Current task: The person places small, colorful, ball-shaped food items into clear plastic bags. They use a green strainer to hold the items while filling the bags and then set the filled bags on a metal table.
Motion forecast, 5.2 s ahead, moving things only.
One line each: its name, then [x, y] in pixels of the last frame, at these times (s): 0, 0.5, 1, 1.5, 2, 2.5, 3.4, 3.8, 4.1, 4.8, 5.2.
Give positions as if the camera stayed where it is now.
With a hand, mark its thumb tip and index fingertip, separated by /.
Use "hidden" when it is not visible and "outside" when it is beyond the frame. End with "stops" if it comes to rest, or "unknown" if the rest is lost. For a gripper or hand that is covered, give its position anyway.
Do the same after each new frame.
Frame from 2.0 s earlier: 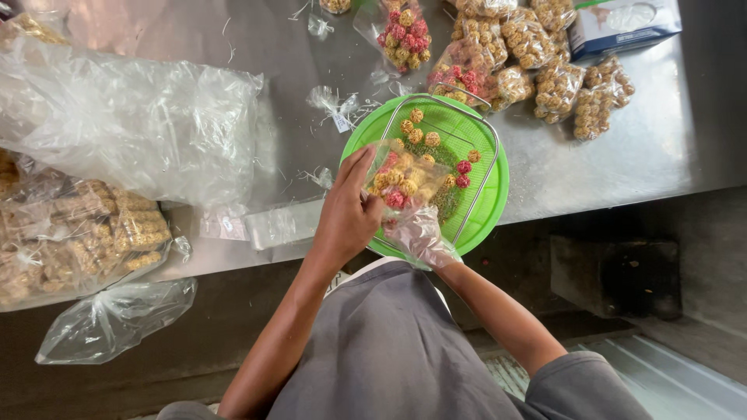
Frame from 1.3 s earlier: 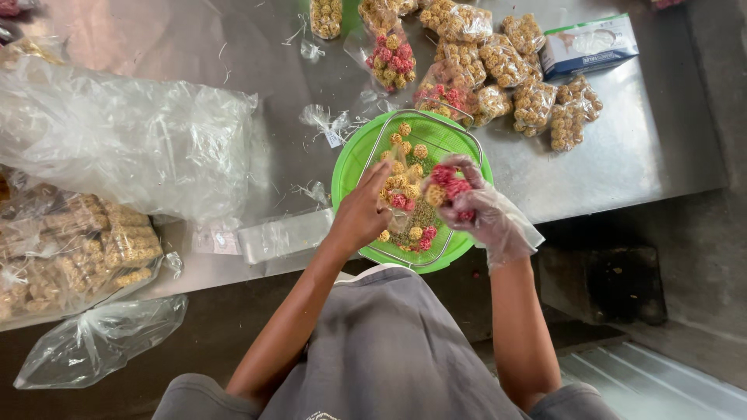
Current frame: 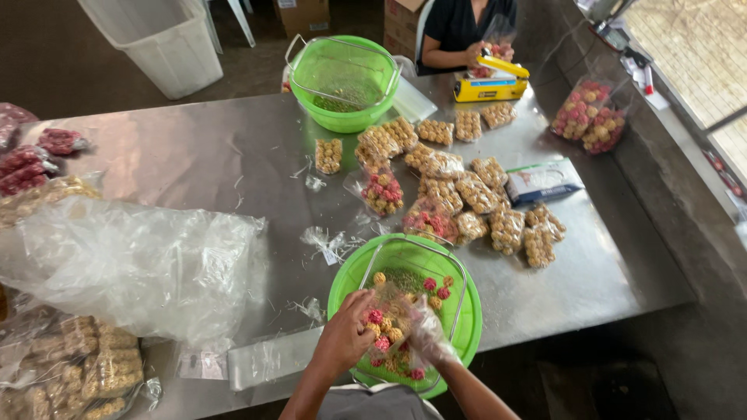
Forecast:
clear bag of pink and yellow balls: [386, 325] [400, 316] [395, 329] [388, 331] [389, 324] [388, 322] [393, 317] [378, 326] [375, 317] [387, 323] [379, 318]
left hand: [367, 333]/[370, 291] [393, 342]/[391, 292] [380, 340]/[380, 293] [371, 333]/[367, 290] [370, 328]/[368, 287] [375, 336]/[377, 285] [373, 332]/[371, 299] [359, 341]/[356, 305] [354, 323]/[353, 289] [376, 336]/[372, 300] [357, 329]/[356, 299]
right hand: [403, 332]/[400, 299] [396, 320]/[395, 299] [419, 305]/[427, 279] [396, 360]/[399, 333] [392, 371]/[380, 343] [417, 331]/[414, 323] [424, 272]/[429, 247] [390, 356]/[389, 326] [378, 371]/[371, 348] [404, 307]/[407, 292] [388, 338]/[403, 309]

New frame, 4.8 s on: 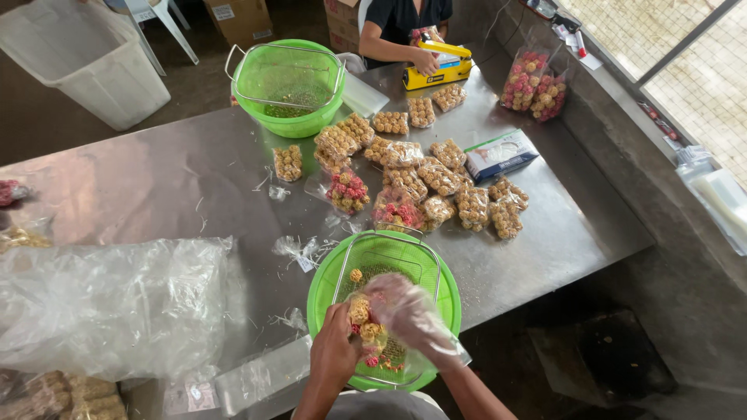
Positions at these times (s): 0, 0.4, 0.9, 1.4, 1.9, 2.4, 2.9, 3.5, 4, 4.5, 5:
clear bag of pink and yellow balls: [366, 324] [357, 320] [343, 316] [337, 315] [297, 287] [331, 283] [338, 285] [350, 291] [361, 299] [300, 281] [348, 301]
left hand: [357, 339]/[349, 304] [338, 336]/[333, 305] [332, 331]/[326, 298] [336, 333]/[333, 296] [290, 305]/[285, 266] [322, 302]/[320, 264] [341, 309]/[330, 271] [350, 314]/[348, 271] [351, 316]/[352, 281] [325, 306]/[327, 262] [339, 321]/[339, 286]
right hand: [380, 305]/[381, 290] [375, 338]/[386, 307] [368, 373]/[368, 369] [385, 301]/[384, 295] [354, 281]/[355, 272] [334, 362]/[332, 343] [370, 299]/[369, 293] [384, 351]/[391, 348] [380, 304]/[379, 296] [358, 291]/[363, 293] [387, 340]/[388, 340]

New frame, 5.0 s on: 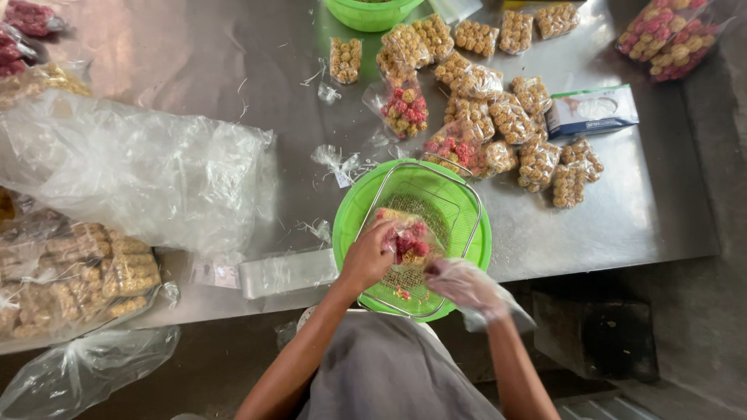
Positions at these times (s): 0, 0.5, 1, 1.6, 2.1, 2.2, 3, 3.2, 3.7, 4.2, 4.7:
clear bag of pink and yellow balls: [407, 238] [411, 232] [540, 203] [515, 197] [532, 206] stops
packet of tan balls: [405, 45] [405, 45] [405, 45] [405, 45] [405, 45] [405, 45] [405, 45] [405, 45] [405, 45] [405, 45] [358, 90]
packet of tan balls: [396, 65] [396, 65] [396, 65] [396, 65] [396, 65] [396, 65] [396, 65] [396, 65] [396, 65] [396, 65] [360, 110]
left hand: [387, 251]/[396, 215] [403, 249]/[406, 209] [338, 249]/[322, 242] [325, 229]/[324, 234] [299, 294]/[302, 296] [292, 298]/[296, 299] [271, 275]/[272, 278] [274, 270]/[275, 272] [264, 270]/[269, 284] [235, 273]/[237, 282] [241, 280]/[245, 288]
right hand: [426, 280]/[426, 280] [412, 272]/[413, 254] [559, 188]/[558, 191] [527, 181]/[526, 185] [438, 218]/[433, 215] [407, 240]/[404, 239] [328, 282]/[334, 274] [324, 288]/[331, 281] [318, 212]/[320, 202] [393, 74]/[415, 65] [360, 84]/[381, 62]

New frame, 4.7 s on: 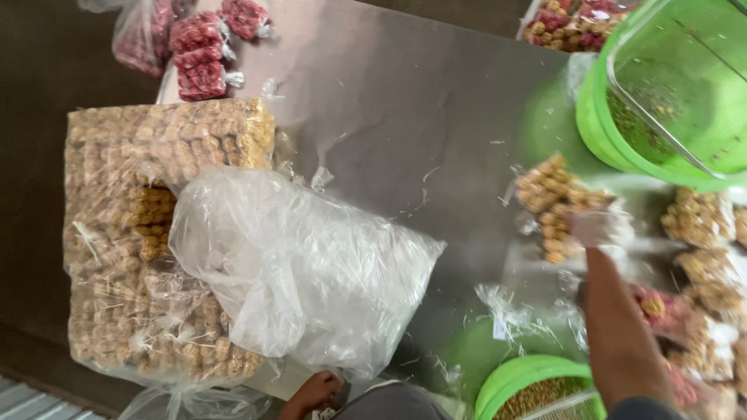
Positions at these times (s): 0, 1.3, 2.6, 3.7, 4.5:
packet of tan balls: [572, 222] outside [427, 382] stops
packet of tan balls: hidden outside outside [418, 365] [418, 365]
packet of tan balls: [559, 241] [443, 298] stops
left hand: [346, 378]/[345, 385] outside outside outside outside
right hand: [564, 202]/[603, 186] outside outside outside outside

